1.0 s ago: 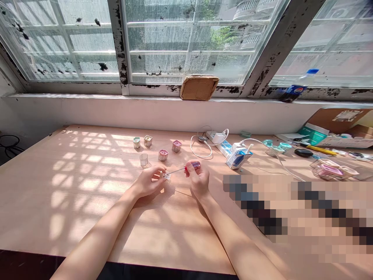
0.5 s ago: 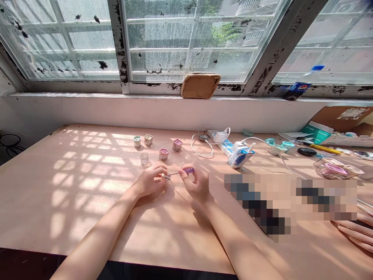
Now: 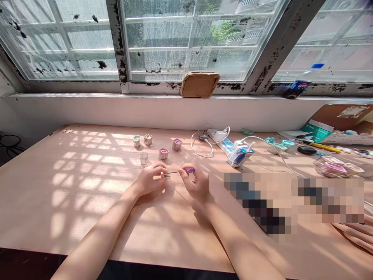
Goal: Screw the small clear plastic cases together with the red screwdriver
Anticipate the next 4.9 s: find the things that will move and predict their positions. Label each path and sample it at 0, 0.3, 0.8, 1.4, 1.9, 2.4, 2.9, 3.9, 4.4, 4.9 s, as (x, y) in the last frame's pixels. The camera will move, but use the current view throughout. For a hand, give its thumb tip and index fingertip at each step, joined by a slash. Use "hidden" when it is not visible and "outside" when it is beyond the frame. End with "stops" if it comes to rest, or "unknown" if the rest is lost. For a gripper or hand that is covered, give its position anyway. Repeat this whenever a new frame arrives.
small clear plastic case part: (166, 176) (164, 170) (158, 163) (161, 165) (158, 166) stops
left hand: (165, 179)/(168, 176) (162, 174)/(164, 172) (160, 166)/(156, 165) (163, 167)/(159, 166) (160, 165)/(156, 164) (161, 167)/(157, 165) stops
right hand: (180, 168)/(181, 171) (185, 164)/(186, 167) (176, 165)/(178, 166) (179, 161)/(181, 164) (178, 163)/(180, 166) (177, 174)/(176, 175) (177, 174)/(175, 176) (177, 173)/(175, 176) (177, 174)/(175, 176) (177, 173)/(174, 173)

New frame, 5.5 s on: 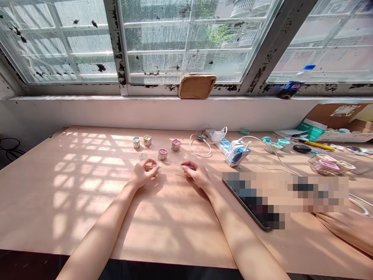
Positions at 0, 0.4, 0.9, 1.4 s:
red and purple screwdriver: (184, 166) (194, 159) (188, 166) (188, 166)
small clear plastic case part: (156, 167) (163, 170) (168, 176) (168, 175)
left hand: (160, 168)/(156, 166) (163, 173)/(163, 170) (167, 179)/(168, 178) (167, 178)/(167, 176)
right hand: (181, 166)/(181, 166) (190, 157)/(192, 159) (184, 162)/(185, 165) (185, 162)/(186, 164)

